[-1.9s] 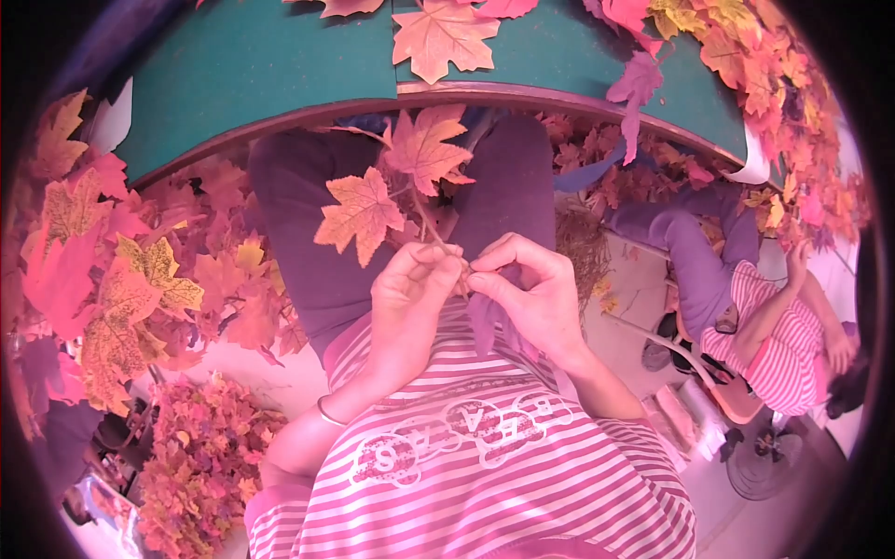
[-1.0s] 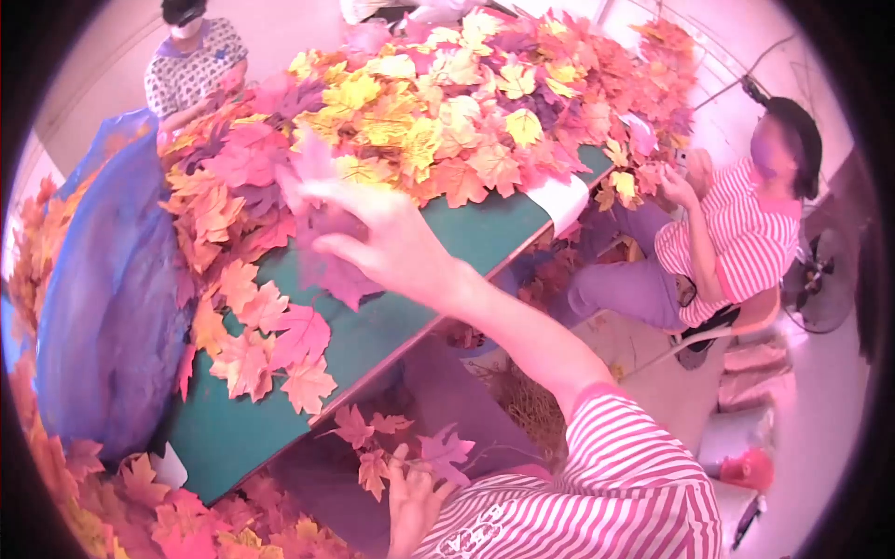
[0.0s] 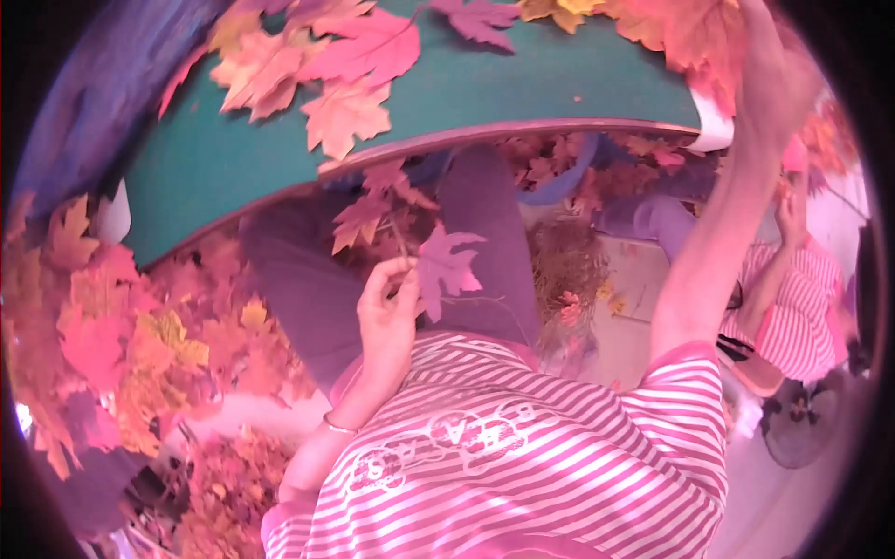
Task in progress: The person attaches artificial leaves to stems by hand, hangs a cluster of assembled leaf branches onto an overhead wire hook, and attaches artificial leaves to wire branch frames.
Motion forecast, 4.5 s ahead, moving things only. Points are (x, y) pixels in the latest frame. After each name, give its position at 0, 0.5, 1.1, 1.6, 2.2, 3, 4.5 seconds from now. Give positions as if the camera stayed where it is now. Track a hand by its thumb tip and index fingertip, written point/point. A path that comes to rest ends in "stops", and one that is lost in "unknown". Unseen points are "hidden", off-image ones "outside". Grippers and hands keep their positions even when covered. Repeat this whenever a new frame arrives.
artificial maple branch with wire stems: (406, 238) (401, 242) (387, 243) (385, 245) (387, 239) (348, 257) (379, 256)
orange leaf sprig: (706, 42) (454, 327) (445, 327) (444, 327) (437, 328) (410, 298) hidden
peach maple leaf sprig: (345, 115) (345, 115) (345, 115) (345, 115) (345, 115) (326, 103) (450, 329)
left hand: (413, 275)/(415, 263) (408, 282)/(417, 270) (401, 279)/(411, 268) (400, 281)/(411, 266) (409, 291)/(415, 274) (380, 306)/(358, 254) (406, 288)/(368, 246)

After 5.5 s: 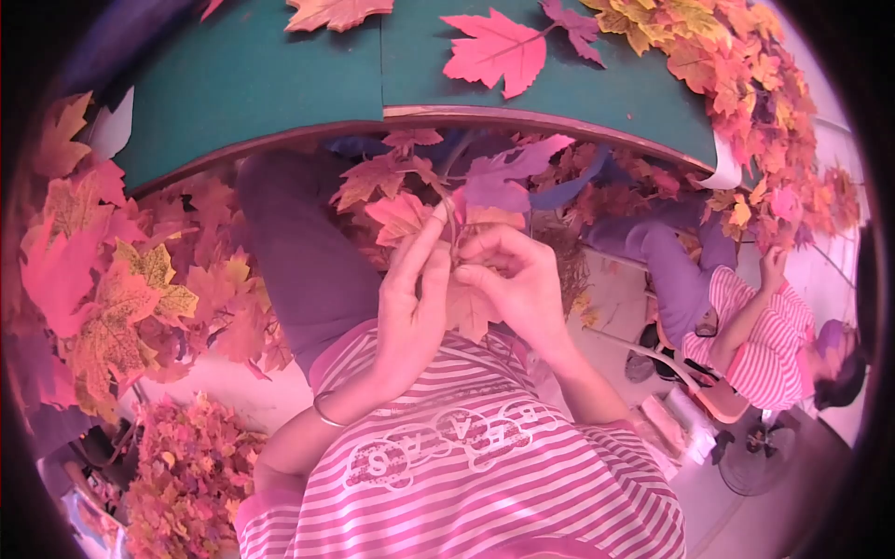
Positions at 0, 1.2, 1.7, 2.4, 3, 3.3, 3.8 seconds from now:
artificial maple branch with wire stems: (445, 203) (457, 206) (434, 192) (413, 210) (405, 213) (405, 216) (417, 220)
yellow speckled leaf sprig: hidden hidden outside (627, 111) (464, 319) (463, 321) (461, 329)
left hand: (445, 259)/(433, 208) (463, 258)/(466, 252) (443, 243)/(438, 241) (436, 251)/(438, 245) (425, 251)/(438, 244) (428, 255)/(440, 250) (447, 272)/(452, 274)
right hand: (461, 270)/(462, 252) (704, 80)/(701, 69) outside (644, 48)/(645, 33) (465, 277)/(469, 259) (464, 278)/(465, 264) (466, 285)/(471, 276)

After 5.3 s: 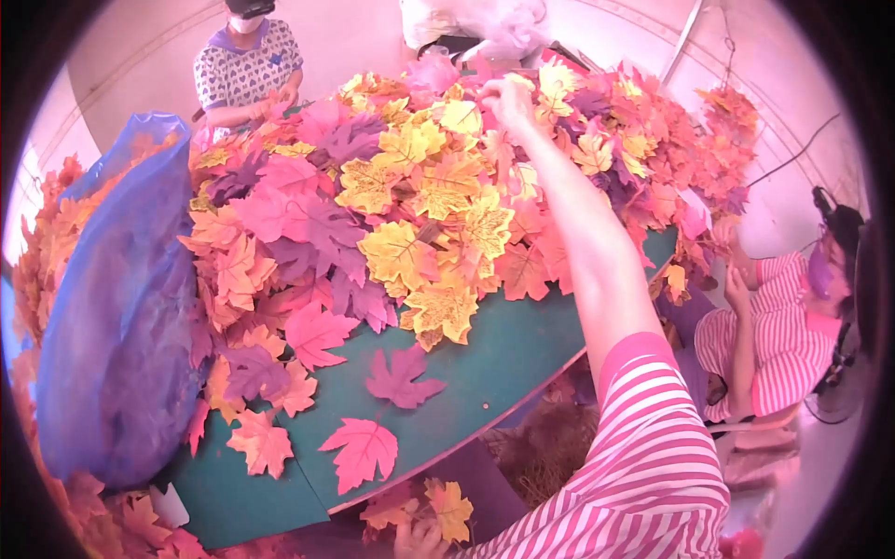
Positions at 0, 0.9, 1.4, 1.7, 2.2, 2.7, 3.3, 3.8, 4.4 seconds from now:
artificial maple branch with wire stems: (417, 511) (399, 517) (372, 542) (372, 545) (380, 541) (394, 539) (398, 533) (367, 533) (402, 528)
yellow speckled leaf sprig: (447, 509) (429, 511) (405, 518) (389, 523) (411, 529) (426, 526) (417, 515) hidden hidden
yellow and pink leaf sprig: (496, 112) (525, 114) outside outside outside outside (432, 558) hidden hidden
orange leaf sprig: hidden hidden hidden hidden hidden hidden hidden (535, 284) (531, 266)
left hand: (437, 530)/(414, 505) (414, 541)/(420, 537) outside/(402, 551) outside outside outside/(419, 558) outside (337, 545)/(347, 541) (392, 552)/(403, 548)
right hand: (486, 101)/(483, 94) (498, 117)/(515, 124) outside outside outside outside outside/(415, 545) outside (536, 234)/(551, 238)

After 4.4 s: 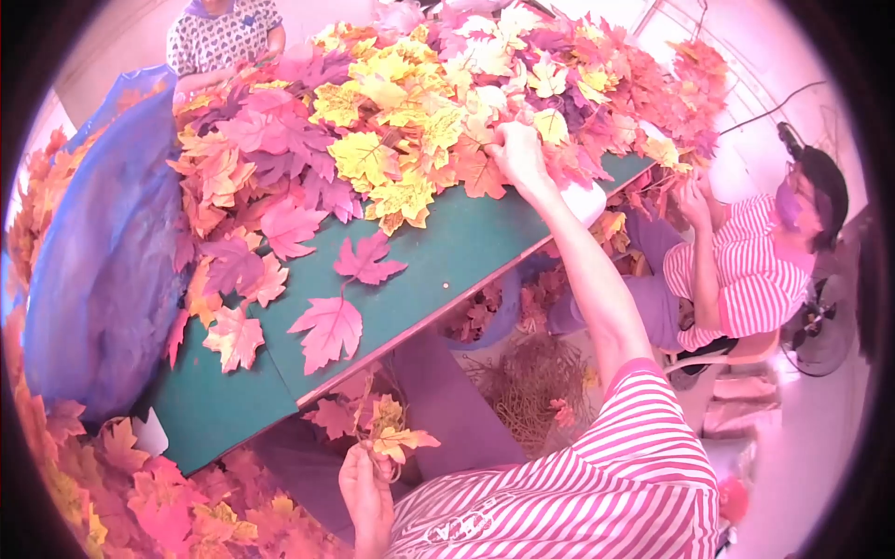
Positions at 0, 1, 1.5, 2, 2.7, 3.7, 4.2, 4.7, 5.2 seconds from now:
artificial maple branch with wire stems: (371, 422) (328, 441) (320, 447) (321, 445) (320, 446) (343, 428) (345, 454) (313, 469) (337, 457)
pink and purple leaf sprig: (345, 298) (345, 298) (345, 298) (345, 298) (345, 298) (345, 298) (342, 293) (338, 413) (404, 489)
orange leaf sprig: (482, 168) (385, 492) (401, 495) (401, 493) (403, 493) (408, 474) hidden hidden hidden
left hand: (362, 449)/(373, 445) (357, 468)/(357, 451) (358, 469)/(351, 456) (361, 468)/(351, 456) (361, 468)/(352, 459) (365, 462)/(377, 436) (369, 473)/(370, 466) (331, 484)/(325, 478) (333, 485)/(339, 474)
right hand: (487, 141)/(501, 145) (375, 472)/(372, 462) (381, 476)/(374, 468) (382, 476)/(375, 467) (383, 476)/(376, 466) (382, 453)/(375, 431) (354, 300)/(342, 283) (363, 484)/(364, 482) (360, 488)/(355, 479)

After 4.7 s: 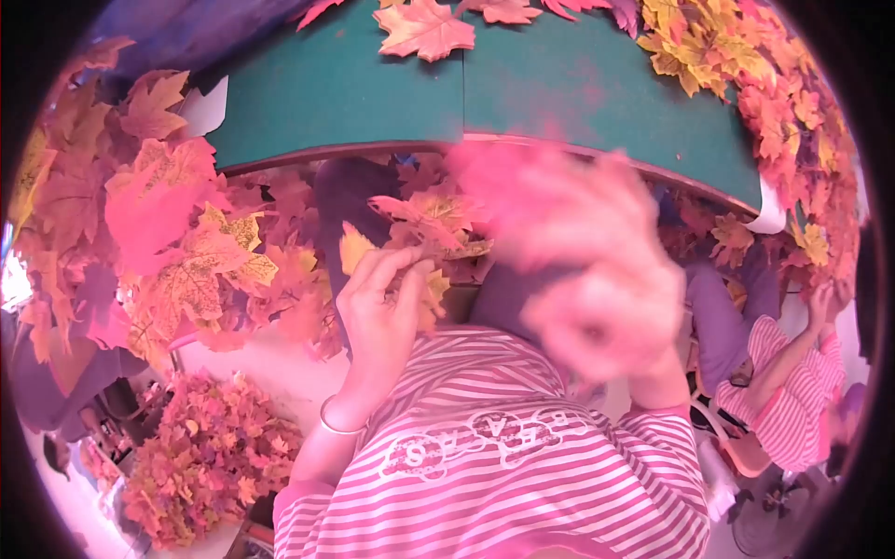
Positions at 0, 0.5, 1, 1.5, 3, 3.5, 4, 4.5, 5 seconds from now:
artificial maple branch with wire stems: (417, 238) (461, 239) (461, 237) (461, 235) (449, 254) (415, 225) (430, 239) (410, 241) (408, 237)
pink and purple leaf sprig: (510, 189) (483, 323) (491, 322) (493, 320) (498, 298) (472, 216) (492, 256) (468, 248) (470, 238)
orange leaf sprig: hidden hidden hidden hidden outside (489, 7) (478, 408) (474, 344) (483, 347)
left hand: (427, 268)/(426, 257) (426, 271)/(439, 262) (438, 271)/(455, 269) (443, 273)/(461, 271) (450, 289)/(458, 296) (427, 277)/(437, 243) (443, 281)/(457, 258) (443, 275)/(447, 269) (445, 269)/(447, 268)
right hand: (543, 297)/(562, 296) (467, 295)/(469, 280) (476, 293)/(475, 274) (481, 289)/(480, 275) unknown

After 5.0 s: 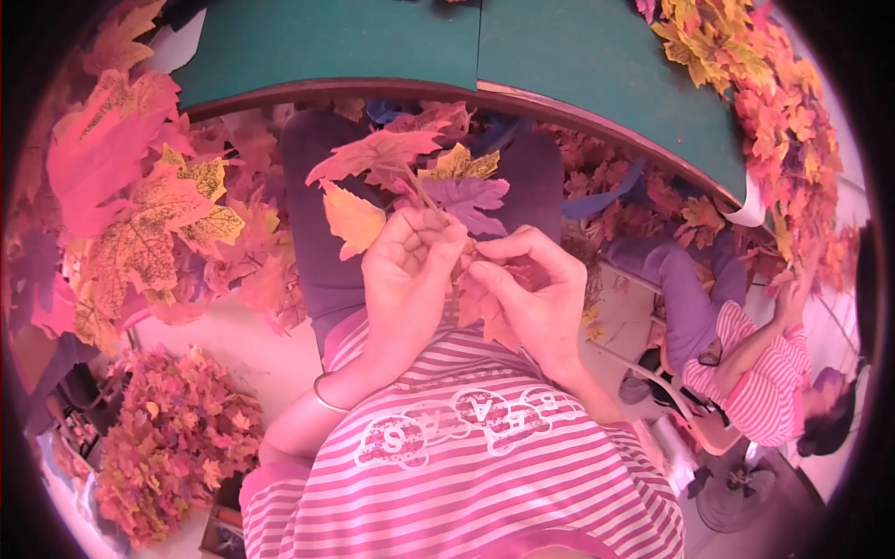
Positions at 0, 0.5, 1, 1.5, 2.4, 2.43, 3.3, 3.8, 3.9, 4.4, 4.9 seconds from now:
artificial maple branch with wire stems: (417, 193) (407, 203) (410, 192) (433, 186) (444, 192) (445, 190) (455, 187) (450, 188) (452, 194) (455, 183) (444, 177)
pink and purple leaf sprig: (466, 200) (450, 209) (452, 204) hidden hidden hidden hidden hidden hidden hidden hidden
orange leaf sprig: (489, 305) (475, 301) (480, 293) (484, 276) (456, 225) (456, 223) (477, 228) (478, 236) (479, 232) (494, 225) hidden
yellow speckled leaf sprig: hidden hidden hidden (687, 54) (695, 56) (703, 53) (677, 97) (684, 104) (687, 106) (718, 97) (519, 265)
left hand: (456, 226)/(455, 225) (437, 231)/(438, 233) (456, 236)/(453, 236) (445, 259)/(441, 226) (453, 244)/(460, 223) (452, 243)/(459, 222) (466, 249)/(469, 217) (470, 256)/(466, 213) (474, 259)/(465, 212) (479, 238)/(479, 210) (477, 227)/(480, 217)
right hand: (477, 266)/(478, 252) (463, 265)/(466, 251) (467, 254)/(472, 245) (468, 228)/(474, 220) (705, 71)/(706, 56) (722, 66)/(723, 54) (694, 69)/(699, 76) (713, 91)/(713, 92) (711, 92)/(707, 95) (700, 97)/(711, 103) (509, 224)/(515, 211)

